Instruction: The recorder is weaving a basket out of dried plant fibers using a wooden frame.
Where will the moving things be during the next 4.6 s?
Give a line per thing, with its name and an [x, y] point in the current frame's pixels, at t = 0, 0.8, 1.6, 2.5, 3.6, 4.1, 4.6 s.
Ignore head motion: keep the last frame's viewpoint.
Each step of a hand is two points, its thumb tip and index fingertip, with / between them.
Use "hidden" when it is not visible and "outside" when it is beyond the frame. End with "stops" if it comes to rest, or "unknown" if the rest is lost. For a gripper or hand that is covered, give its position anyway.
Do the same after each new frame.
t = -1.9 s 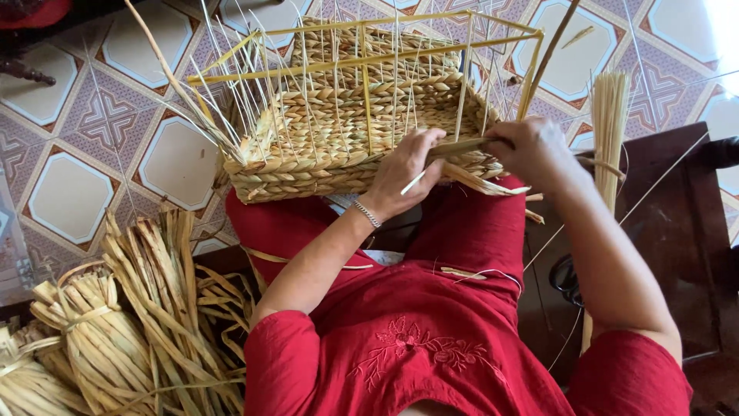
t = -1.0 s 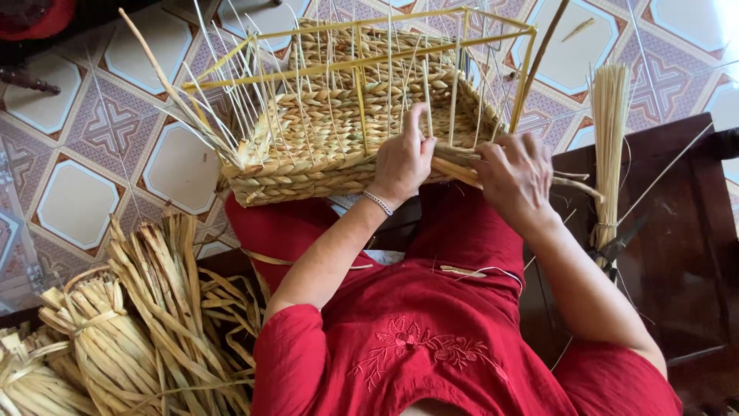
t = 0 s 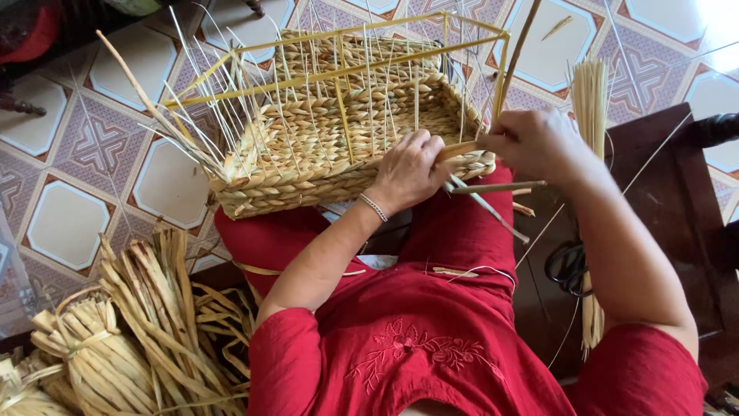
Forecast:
left hand: [452, 168]/[437, 155] [441, 143]/[433, 139] [435, 162]/[458, 138] [450, 163]/[448, 160] [447, 160]/[461, 137] [463, 150]/[464, 137] [450, 151]/[450, 141]
right hand: [487, 136]/[503, 135] [468, 158]/[483, 155] [491, 171]/[501, 155] [467, 148]/[495, 140] [521, 154]/[532, 150] [515, 133]/[521, 130] [469, 151]/[492, 147]

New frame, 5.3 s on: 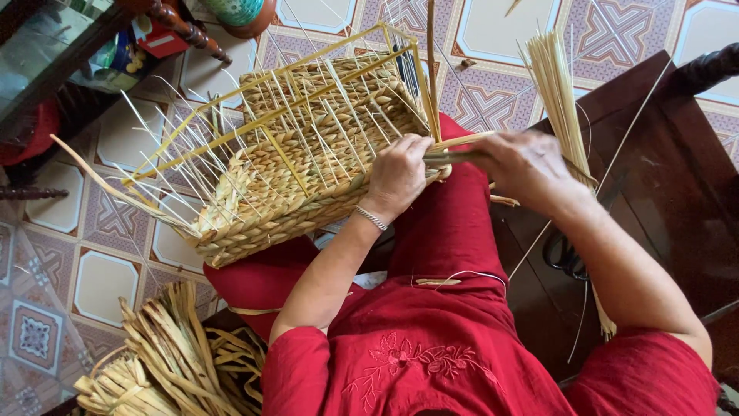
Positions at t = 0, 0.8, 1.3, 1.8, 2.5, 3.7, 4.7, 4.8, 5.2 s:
partly woven fiber basket with yellow frame: [307, 157] [317, 159] [318, 157] [313, 159] [314, 158] [309, 163] [344, 182] [365, 179] [362, 170]
left hand: [425, 154]/[429, 138] [421, 131]/[409, 124] [432, 134]/[423, 127] [440, 137]/[427, 145] [431, 135]/[427, 143] [431, 140]/[419, 151] [320, 256]/[317, 259] [314, 264]/[307, 263] [291, 236]/[290, 232]
right hand: [469, 168]/[477, 158] [440, 126]/[429, 120] [451, 121]/[447, 127] [476, 137]/[465, 149] [466, 128]/[467, 122] [487, 124]/[482, 122] [466, 100]/[450, 118] [496, 106]/[475, 117] [483, 152]/[480, 143]

